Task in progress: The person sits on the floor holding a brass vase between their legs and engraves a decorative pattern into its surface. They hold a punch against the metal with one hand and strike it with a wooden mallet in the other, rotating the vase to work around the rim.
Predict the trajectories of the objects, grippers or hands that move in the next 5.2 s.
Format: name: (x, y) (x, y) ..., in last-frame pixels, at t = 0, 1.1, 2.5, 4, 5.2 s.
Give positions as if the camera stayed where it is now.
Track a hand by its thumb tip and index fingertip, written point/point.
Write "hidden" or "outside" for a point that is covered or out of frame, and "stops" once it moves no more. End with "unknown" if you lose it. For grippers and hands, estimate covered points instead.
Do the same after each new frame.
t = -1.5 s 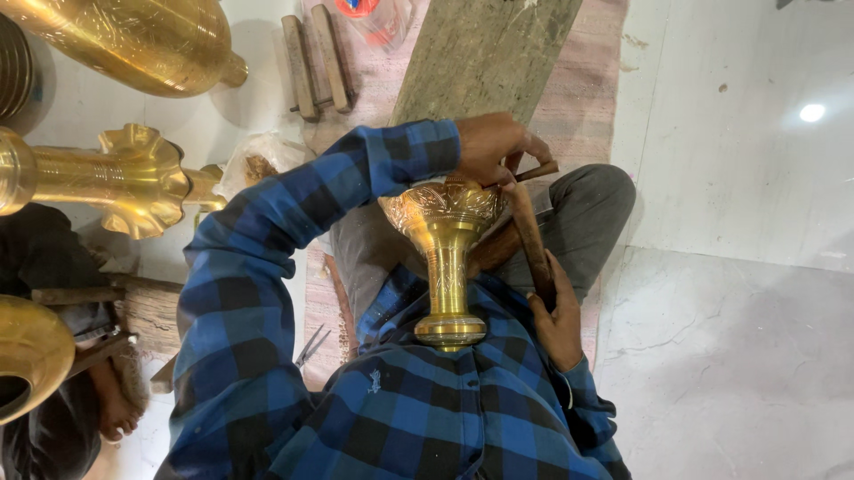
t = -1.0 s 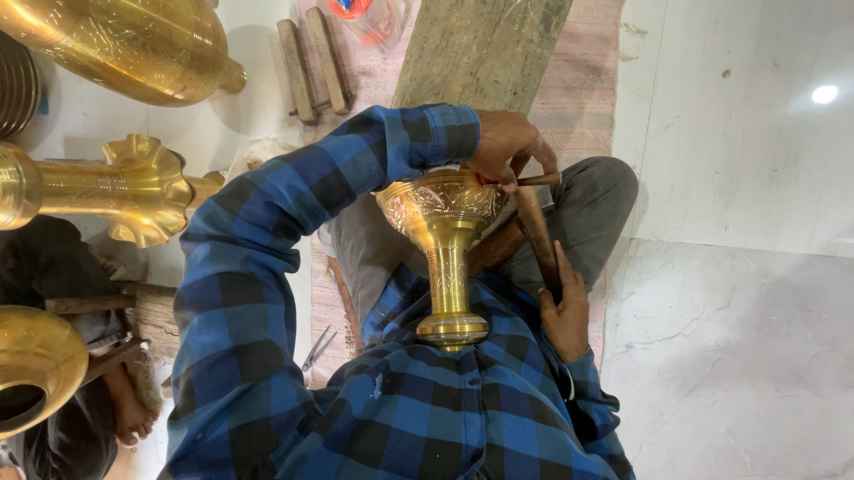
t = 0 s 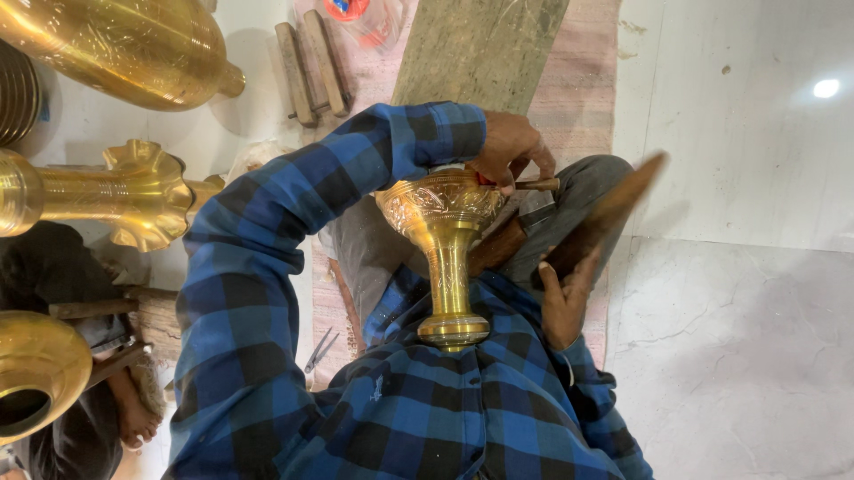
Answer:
flat wooden mallet: (600, 221) (615, 212) (596, 197) (603, 194) (575, 174)
small metal punch: (532, 184) (530, 181) (526, 174) (518, 171) (510, 164)
left hand: (512, 200)/(556, 188) (509, 198)/(547, 185) (509, 191)/(546, 164) (501, 188)/(531, 157) (486, 181)/(518, 146)
right hand: (543, 258)/(595, 222) (554, 246)/(610, 210) (566, 246)/(607, 195) (573, 238)/(613, 189) (591, 226)/(601, 177)

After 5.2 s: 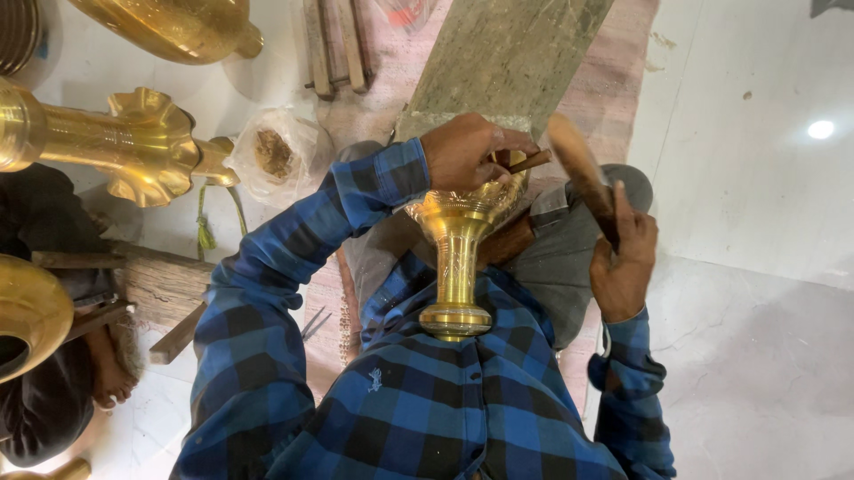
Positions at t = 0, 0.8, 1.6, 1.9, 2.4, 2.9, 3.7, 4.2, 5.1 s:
flat wooden mallet: (587, 180) (586, 174) (618, 178) (664, 173) (639, 174) (637, 171) (687, 171) (683, 173) (560, 184)
small metal punch: (526, 163) (522, 161) (518, 166) (517, 167) (513, 172) (506, 174) (509, 175) (504, 176) (498, 180)
left hand: (499, 177)/(536, 146) (496, 177)/(531, 145) (489, 176)/(525, 146) (485, 180)/(527, 149) (491, 186)/(525, 155) (485, 187)/(518, 158) (488, 188)/(519, 158) (473, 186)/(514, 161) (469, 182)/(505, 167)
right hand: (595, 234)/(613, 187) (601, 231)/(623, 179) (601, 227)/(637, 180) (602, 231)/(646, 187) (602, 232)/(645, 187) (601, 229)/(642, 195) (601, 234)/(639, 188) (599, 234)/(640, 191) (593, 245)/(604, 196)

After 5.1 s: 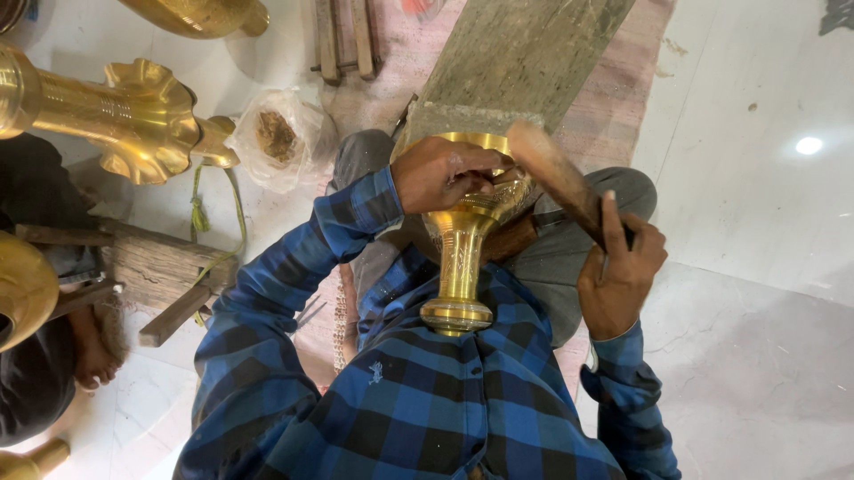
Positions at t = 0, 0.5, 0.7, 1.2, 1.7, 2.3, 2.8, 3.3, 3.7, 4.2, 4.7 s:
flat wooden mallet: (566, 184) (560, 184) (716, 193) (548, 186) (547, 188) (597, 187) (552, 187) (661, 189) (583, 231) (524, 277) (498, 282)
small metal punch: (504, 176) (501, 175) (497, 178) (497, 183) (497, 181) (492, 179) (494, 180) (446, 168) (378, 206) (408, 228) (433, 240)
left hand: (475, 177)/(513, 164) (476, 180)/(508, 164) (471, 186)/(506, 163) (477, 188)/(504, 176) (475, 191)/(495, 176) (474, 190)/(501, 163) (472, 184)/(499, 169) (466, 175)/(479, 150) (390, 200)/(378, 182) (420, 240)/(406, 217) (442, 248)/(431, 222)
right hand: (594, 247)/(610, 198) (594, 251)/(605, 199) (604, 240)/(669, 209) (594, 242)/(620, 201) (596, 250)/(603, 213) (579, 244)/(622, 206) (587, 248)/(601, 200) (594, 252)/(645, 216) (523, 264)/(530, 262) (492, 308)/(501, 286) (494, 324)/(500, 291)

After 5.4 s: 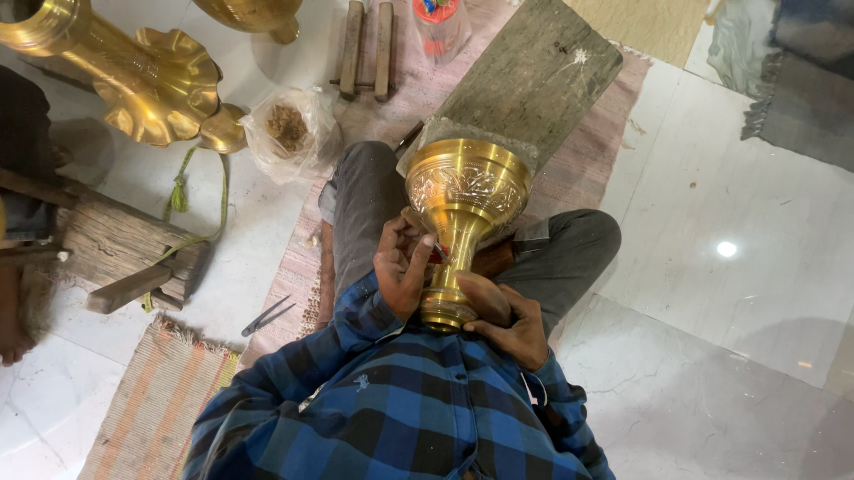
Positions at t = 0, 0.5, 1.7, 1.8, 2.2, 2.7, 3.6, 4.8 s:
flat wooden mallet: (488, 300) (508, 279) (569, 219) (552, 220) (614, 177) (584, 159) (631, 161) (575, 153)
small metal punch: (419, 233) (422, 239) (509, 163) (510, 165) (511, 168) (501, 161) (516, 165) (509, 159)
left hand: (427, 239)/(421, 217) (428, 244)/(420, 224) (496, 182)/(504, 158) (499, 187)/(516, 159) (495, 187)/(523, 152) (495, 182)/(507, 143) (495, 182)/(525, 153) (502, 183)/(510, 147)
right hand: (468, 326)/(474, 298) (472, 321)/(482, 299) (555, 264)/(582, 228) (555, 263)/(579, 225) (604, 234)/(632, 186) (631, 204)/(622, 153) (612, 221)/(636, 170) (625, 194)/(609, 147)

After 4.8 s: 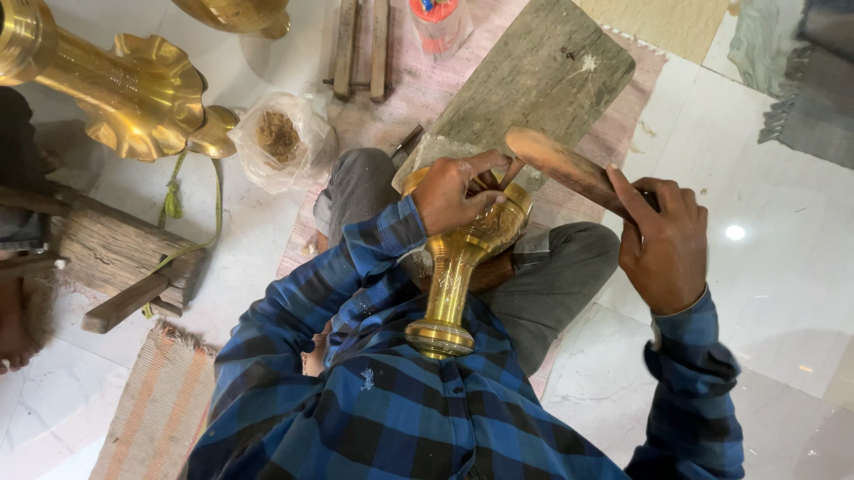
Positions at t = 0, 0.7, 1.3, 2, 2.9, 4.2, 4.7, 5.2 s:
flat wooden mallet: (578, 172) (551, 165) (568, 170) (644, 139) (553, 211) (589, 207) (627, 194) (628, 196)
small metal punch: (510, 175) (510, 182) (508, 179) (502, 183) (507, 193) stops
left hand: (502, 199)/(511, 162) (501, 203)/(515, 171) (502, 203)/(513, 164) (495, 203)/(504, 165) (493, 215)/(514, 188) (492, 214)/(515, 182) (495, 210)/(523, 179) (498, 212)/(521, 175)
right hand: (628, 216)/(613, 169) (600, 207)/(606, 156) (618, 216)/(606, 168) (626, 203)/(659, 158) (579, 259)/(585, 217) (614, 264)/(618, 215) (618, 252)/(640, 201) (625, 241)/(645, 195)

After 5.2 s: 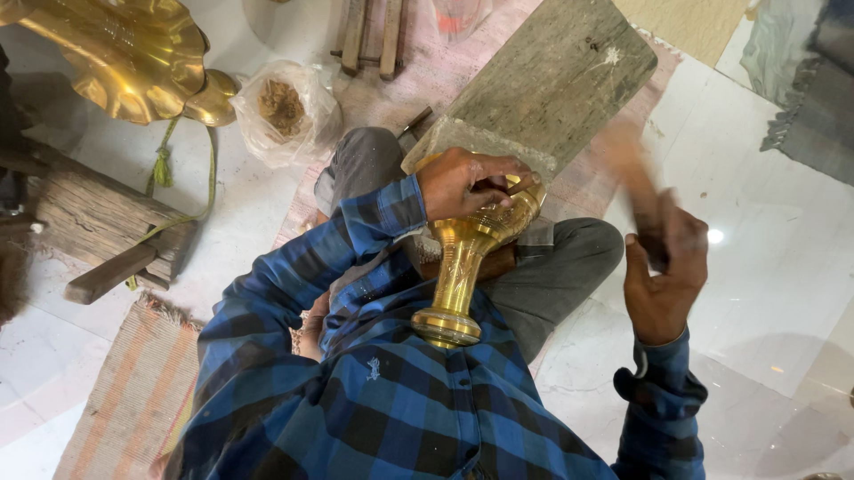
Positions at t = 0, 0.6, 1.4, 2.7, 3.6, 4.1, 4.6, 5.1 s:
flat wooden mallet: (638, 196) (679, 185) (701, 215) (583, 187) (552, 259) (624, 249) (609, 251) (543, 259)
small metal punch: (520, 185) (521, 187) (516, 194) (474, 193) (534, 200) (534, 199) (532, 197) (543, 192)
left hand: (505, 203)/(533, 167) (501, 202)/(532, 170) (500, 210)/(527, 179) (487, 205)/(493, 187) (515, 211)/(551, 194) (516, 209)/(550, 193) (512, 206)/(548, 188) (522, 202)/(560, 183)
right hand: (630, 240)/(656, 196) (620, 242)/(645, 202) (625, 250)/(666, 214) (626, 238)/(638, 194) (536, 300)/(562, 265) (597, 285)/(641, 256) (594, 288)/(630, 257) (540, 302)/(564, 264)

